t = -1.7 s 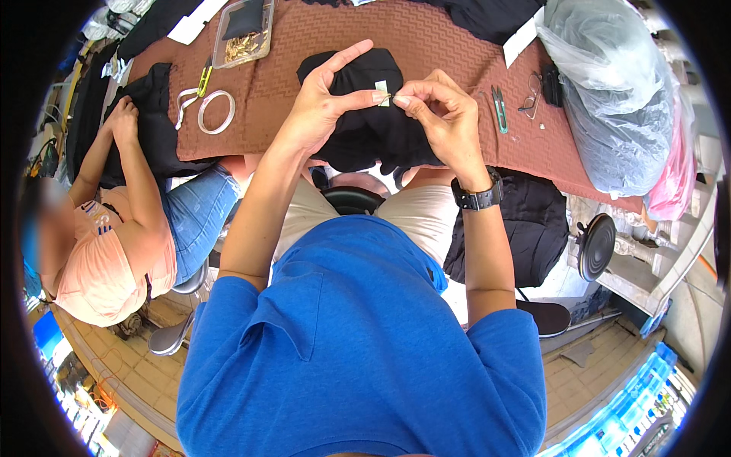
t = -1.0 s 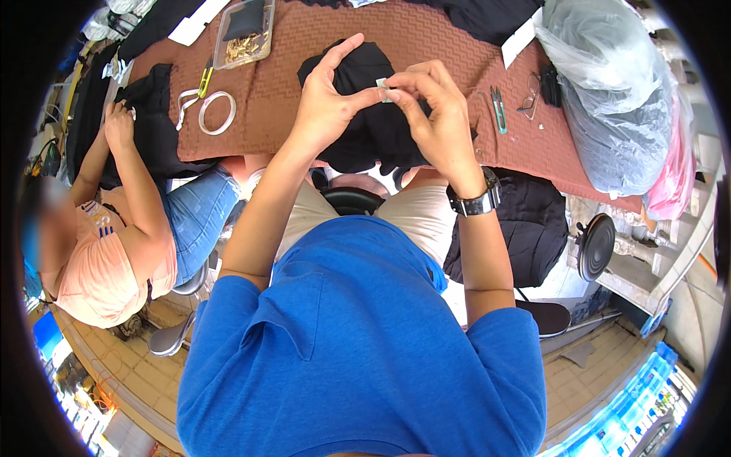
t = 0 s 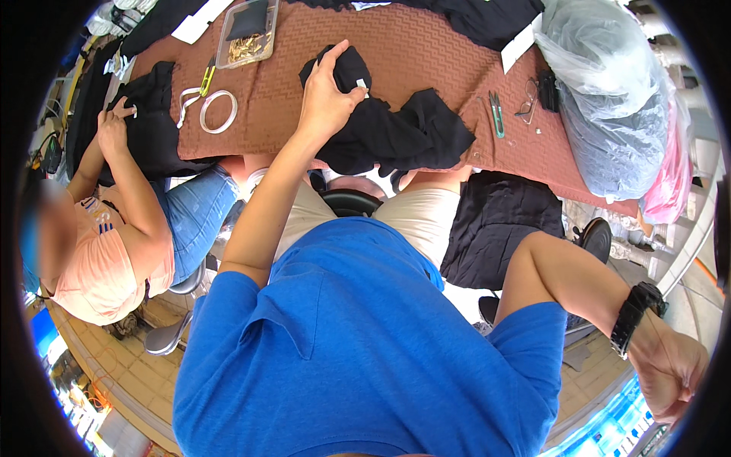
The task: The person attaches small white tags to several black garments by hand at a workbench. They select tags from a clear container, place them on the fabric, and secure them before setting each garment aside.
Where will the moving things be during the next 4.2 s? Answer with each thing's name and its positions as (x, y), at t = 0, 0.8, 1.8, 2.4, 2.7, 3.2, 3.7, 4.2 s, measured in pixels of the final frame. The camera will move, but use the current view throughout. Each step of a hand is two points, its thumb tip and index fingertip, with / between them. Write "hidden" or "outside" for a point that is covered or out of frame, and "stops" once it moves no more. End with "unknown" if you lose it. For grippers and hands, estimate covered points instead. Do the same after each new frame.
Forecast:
small white tag: (362, 87) (376, 82) (387, 92) (386, 98) (373, 86) hidden hidden hidden
sewing needle with thread: hidden (386, 86) (391, 94) (397, 112) (381, 100) hidden hidden hidden
left hand: (361, 89)/(346, 44) (379, 87)/(360, 34) (386, 98)/(399, 46) (387, 103)/(396, 40) (372, 90)/(381, 61) (306, 61)/(366, 84) (331, 90)/(358, 96) (347, 109)/(364, 112)

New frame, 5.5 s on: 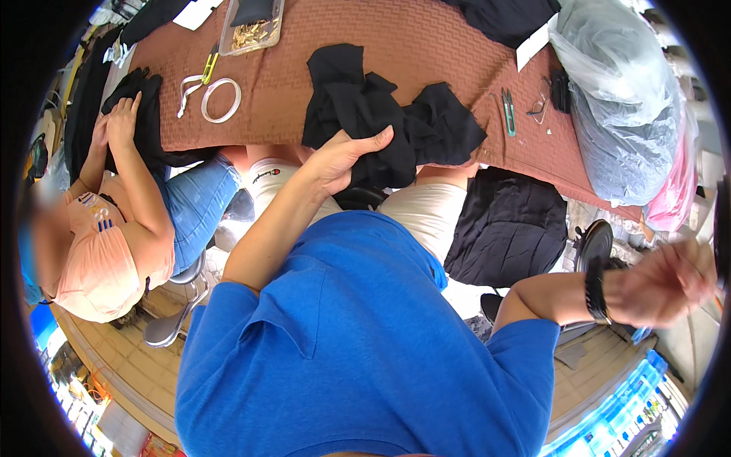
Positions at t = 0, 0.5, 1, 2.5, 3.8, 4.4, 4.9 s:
black garment: (379, 118) (385, 118) (393, 114) stops
sewing needle with thread: hidden hidden hidden (419, 76) (410, 88) stops
left hand: (391, 128)/(397, 126) (374, 106)/(384, 106) (366, 46)/(387, 53) (407, 73)/(410, 78) (399, 80)/(407, 80) (398, 78)/(407, 80) (405, 80)/(409, 82)

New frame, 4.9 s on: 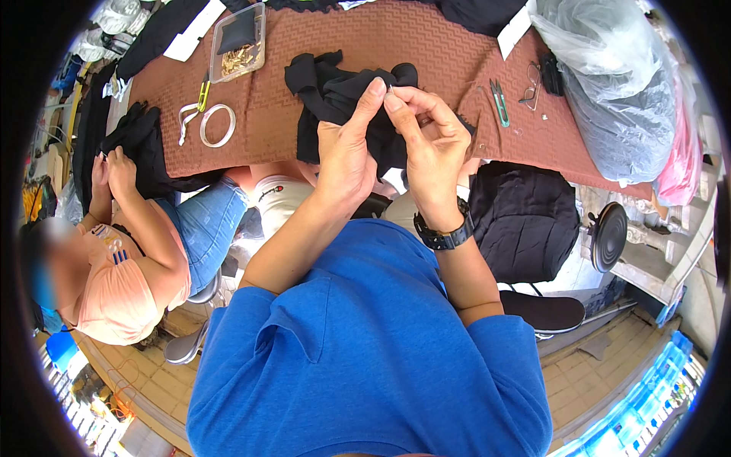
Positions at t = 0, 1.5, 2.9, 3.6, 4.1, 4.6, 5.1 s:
left hand: (377, 85)/(383, 87) (370, 87)/(379, 83) (373, 85)/(378, 84) (373, 89)/(376, 85) (390, 95)/(388, 87) (391, 96)/(390, 91) (371, 81)/(377, 82)
right hand: (386, 104)/(390, 89) (384, 101)/(387, 90) (391, 93)/(405, 79) (402, 96)/(400, 98) (415, 70)/(414, 66) (404, 65)/(404, 63) (395, 112)/(399, 105)

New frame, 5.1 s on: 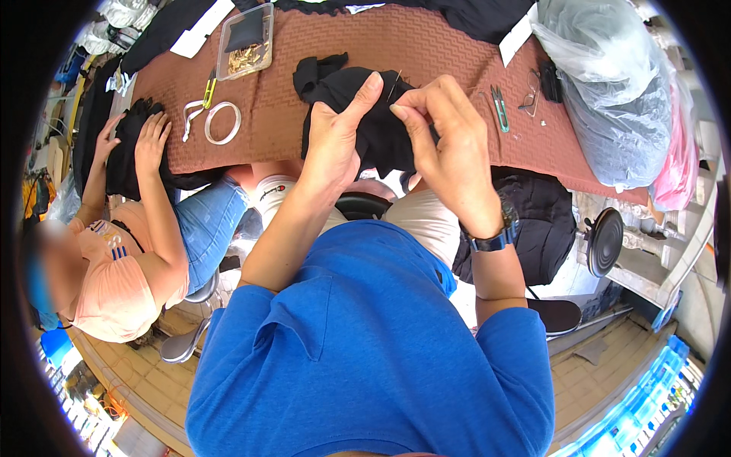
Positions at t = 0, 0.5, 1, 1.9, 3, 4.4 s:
sewing needle with thread: (394, 86) (397, 85) (415, 71) hidden (365, 86) (359, 82)
left hand: (381, 83)/(386, 84) (389, 91)/(393, 91) (393, 95)/(392, 90) (371, 126)/(367, 118) (340, 91)/(365, 87) (368, 93)/(374, 86)
right hand: (403, 114)/(407, 107) (393, 110)/(407, 98) (433, 49)/(428, 48) unknown

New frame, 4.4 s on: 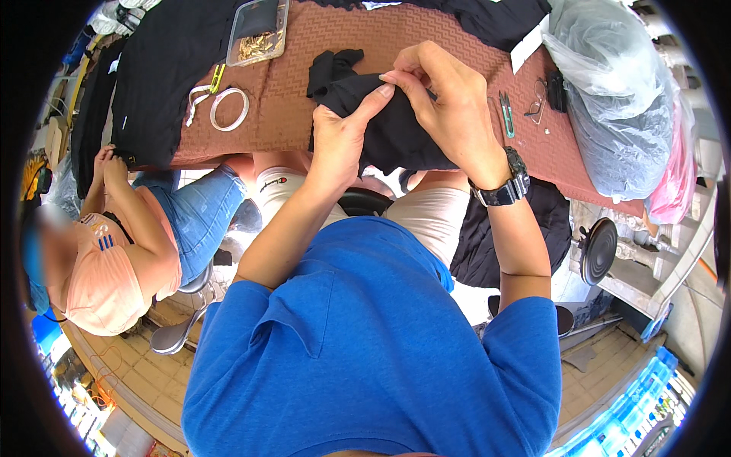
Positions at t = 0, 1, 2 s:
black garment: (386, 120) (390, 112) (365, 109)
left hand: (387, 89)/(392, 83) (352, 110)/(328, 83) (278, 61)/(337, 61)
right hand: (394, 78)/(406, 68) (406, 51)/(395, 40) (391, 57)/(385, 50)

